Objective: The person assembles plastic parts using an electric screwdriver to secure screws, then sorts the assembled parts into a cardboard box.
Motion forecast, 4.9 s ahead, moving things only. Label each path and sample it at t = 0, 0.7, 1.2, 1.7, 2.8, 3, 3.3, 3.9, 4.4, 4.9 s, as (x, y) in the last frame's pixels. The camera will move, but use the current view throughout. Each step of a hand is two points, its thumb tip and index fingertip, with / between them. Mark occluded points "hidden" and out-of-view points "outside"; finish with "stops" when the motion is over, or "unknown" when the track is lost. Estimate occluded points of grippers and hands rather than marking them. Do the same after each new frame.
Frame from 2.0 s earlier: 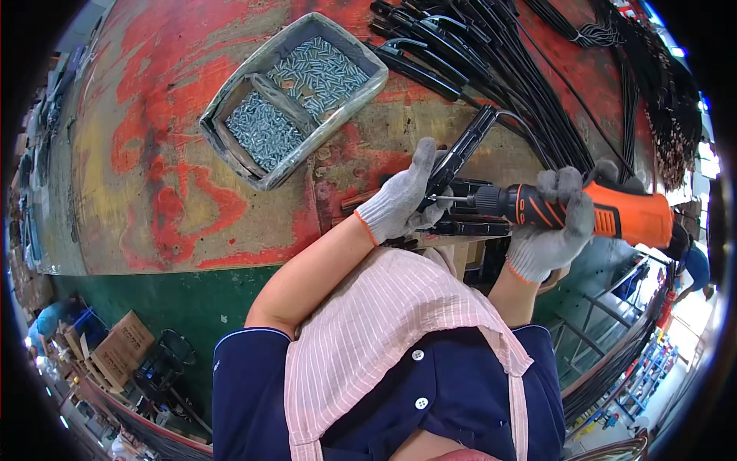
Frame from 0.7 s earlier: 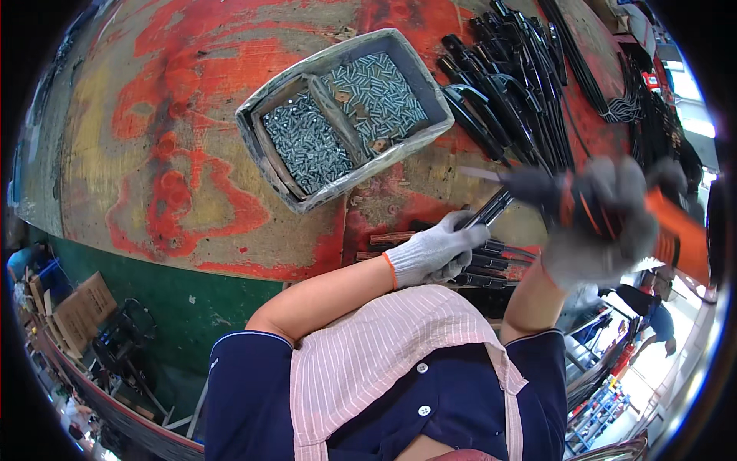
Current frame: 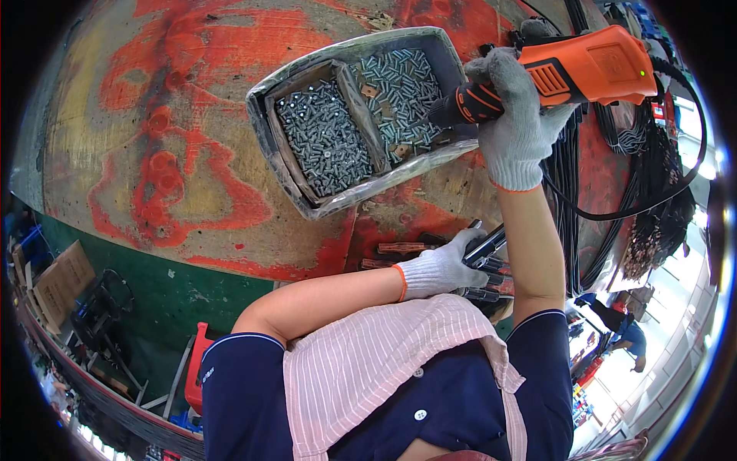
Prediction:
orange electric screwdriver: (547, 78) (605, 268) (577, 297) (576, 332) (578, 343) (584, 341) (609, 354) (569, 229) (580, 248) (580, 248)
black electrode holder with cable: (481, 248) (490, 236) (490, 231) (491, 230) (489, 229) (487, 226) (488, 230) (530, 102) hidden hidden
black electrode holder with cable: (493, 270) (493, 270) (493, 270) (493, 270) (493, 270) (493, 270) (493, 270) (493, 270) (477, 258) (479, 244)
left hand: (487, 284)/(480, 234) (480, 281)/(475, 232) (476, 283)/(467, 226) (475, 281)/(472, 229) (477, 274)/(466, 230) (469, 272)/(466, 232) (477, 274)/(466, 234) (525, 89)/(540, 93) (401, 269)/(413, 259) (419, 235)/(420, 226)
right hand: (502, 65)/(525, 46) (632, 269)/(646, 238) (589, 286)/(599, 268) (576, 321)/(607, 306) (573, 337)/(586, 308) (553, 300)/(595, 282) (582, 342)/(623, 308) (553, 237)/(574, 218) (486, 271)/(495, 251) (471, 243)/(482, 220)

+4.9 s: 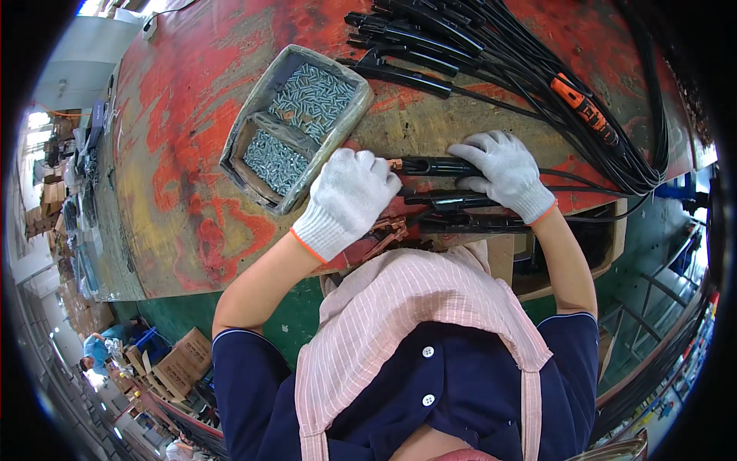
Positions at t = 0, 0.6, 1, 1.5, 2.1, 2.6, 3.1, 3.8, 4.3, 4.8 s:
orange electric screwdriver: (584, 109) (584, 109) (584, 109) (584, 109) (584, 109) (576, 100) (613, 32) (276, 60) (306, 44) (349, 35)
black electrode holder with cable: (435, 167) (478, 156) (453, 145) (486, 179) (482, 156) (441, 169) (433, 171) (426, 187) (428, 179) (424, 187)
left hand: (380, 190)/(380, 183) (392, 163)/(402, 134) (407, 123)/(450, 156) (474, 155)/(476, 127) (463, 209)/(451, 157) (455, 207)/(454, 191) (463, 213)/(461, 181) (463, 216)/(465, 177) (465, 217)/(462, 180) (464, 210)/(463, 177)
right hand: (466, 176)/(458, 147) (516, 166)/(515, 128) (487, 167)/(498, 144) (565, 96)/(561, 103) (503, 120)/(511, 91) (577, 127)/(590, 93) (623, 15)/outside (244, 74)/(248, 34) (270, 32)/(273, 7) (302, 21)/outside

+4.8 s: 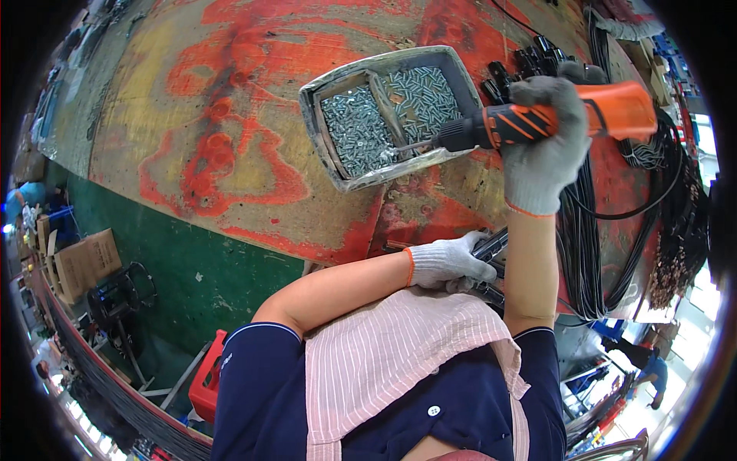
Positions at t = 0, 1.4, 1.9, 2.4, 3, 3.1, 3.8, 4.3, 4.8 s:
orange electric screwdriver: (550, 120) (571, 289) (573, 329) (596, 284) (538, 92) (538, 91) (612, 214) (587, 298) (580, 293)
black electrode holder with cable: (488, 248) (495, 241) (495, 240) (497, 243) (496, 249) (495, 250) (496, 243) (497, 236) (497, 236)
left hand: (497, 277)/(491, 246) (485, 217)/(475, 264) (482, 215)/(486, 251) (479, 221)/(482, 264) (498, 281)/(483, 243) (499, 284)/(484, 248) (492, 281)/(488, 247) (477, 278)/(479, 244) (478, 277)/(481, 243)
right hand: (552, 88)/(573, 69) (593, 280)/(599, 266) (558, 306)/(628, 312) (577, 285)/(658, 251) (517, 78)/(536, 57) (510, 76)/(532, 54) (643, 219)/(649, 189) (604, 296)/(619, 285) (597, 288)/(610, 276)

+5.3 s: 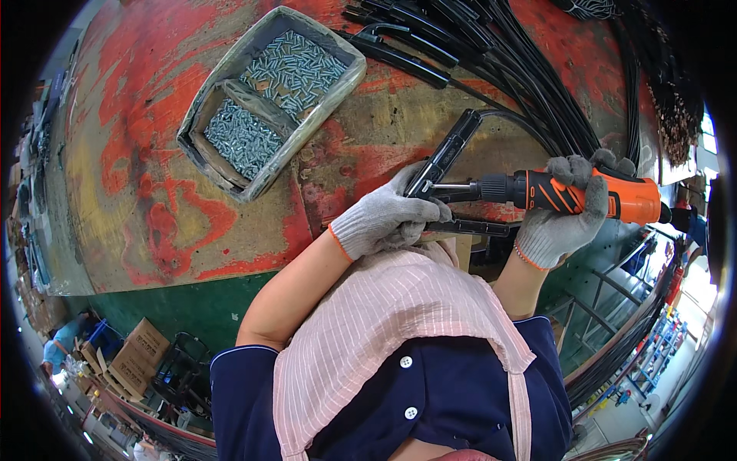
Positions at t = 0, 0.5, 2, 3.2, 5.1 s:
orange electric screwdriver: (570, 194) (573, 210) (577, 248) (598, 99) (569, 116)
black electrode holder with cable: (442, 157) (441, 157) (445, 162) (426, 32) hidden
left hand: (436, 212)/(433, 173) (439, 211)/(434, 177) (447, 213)/(426, 171) (404, 50)/(428, 27) (424, 179)/(422, 149)
right hand: (594, 178)/(610, 158) (591, 209)/(636, 178) (549, 219)/(628, 203) (589, 116)/(615, 89) (482, 182)/(481, 161)

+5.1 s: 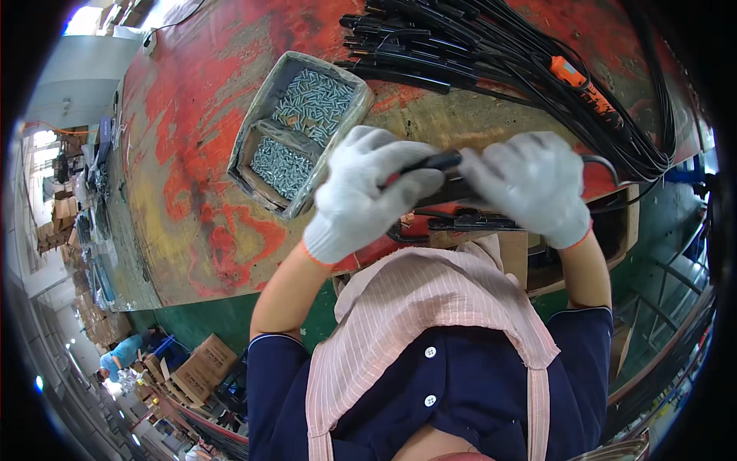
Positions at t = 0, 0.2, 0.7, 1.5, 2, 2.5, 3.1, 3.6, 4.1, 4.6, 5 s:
orange electric screwdriver: (585, 90) (585, 90) (585, 90) (585, 90) (572, 84) (584, 45) outside (243, 53) (236, 83) (250, 67) (302, 35)
black electrode holder with cable: (449, 184) (429, 160) (477, 182) (460, 150) (452, 165) (452, 163) (458, 173) (459, 175) (462, 185) (457, 184) (453, 189)
left hand: (422, 178)/(418, 152) (409, 136)/(435, 160) (460, 176)/(461, 167) (458, 198)/(438, 162) (462, 206)/(451, 189) (463, 202)/(454, 184) (470, 223)/(468, 194) (468, 222)/(461, 179) (473, 224)/(468, 178) (470, 224)/(467, 178) (468, 224)/(458, 180)
right hand: (489, 173)/(481, 152) (467, 164)/(472, 133) (541, 104)/(537, 129) (544, 118)/(526, 109) (567, 109)/(582, 77) (578, 66)/(587, 40) outside (236, 50)/(227, 1) (225, 109)/(224, 60) (235, 76)/(233, 39) (273, 33)/(291, 4)

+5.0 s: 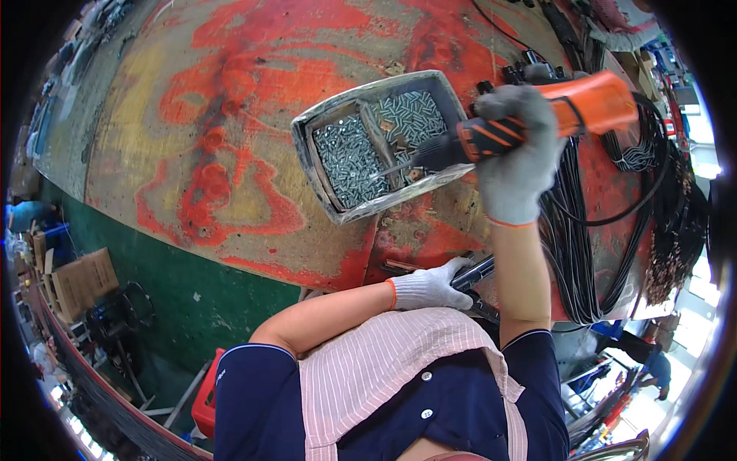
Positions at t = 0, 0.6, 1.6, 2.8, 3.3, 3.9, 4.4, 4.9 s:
orange electric screwdriver: (530, 121) (589, 193) (581, 327) (577, 330) (603, 246) (512, 88) (562, 115) (608, 235)
black electrode holder with cable: (472, 274) (483, 259) (490, 246) (495, 246) (488, 259) (480, 268) (489, 260) (497, 253)
left hand: (470, 306)/(466, 264) (480, 286)/(474, 271) (478, 227)/(479, 260) (481, 226)/(478, 267) (484, 292)/(472, 259) (478, 299)/(474, 259) (480, 295)/(478, 253) (471, 293)/(480, 247)
right hand: (521, 96)/(531, 79) (603, 166)/(594, 163) (575, 319)/(610, 282) (558, 313)/(596, 302) (612, 240)/(654, 198) (477, 76)/(508, 54) (560, 105)/(572, 69) (613, 223)/(602, 196)

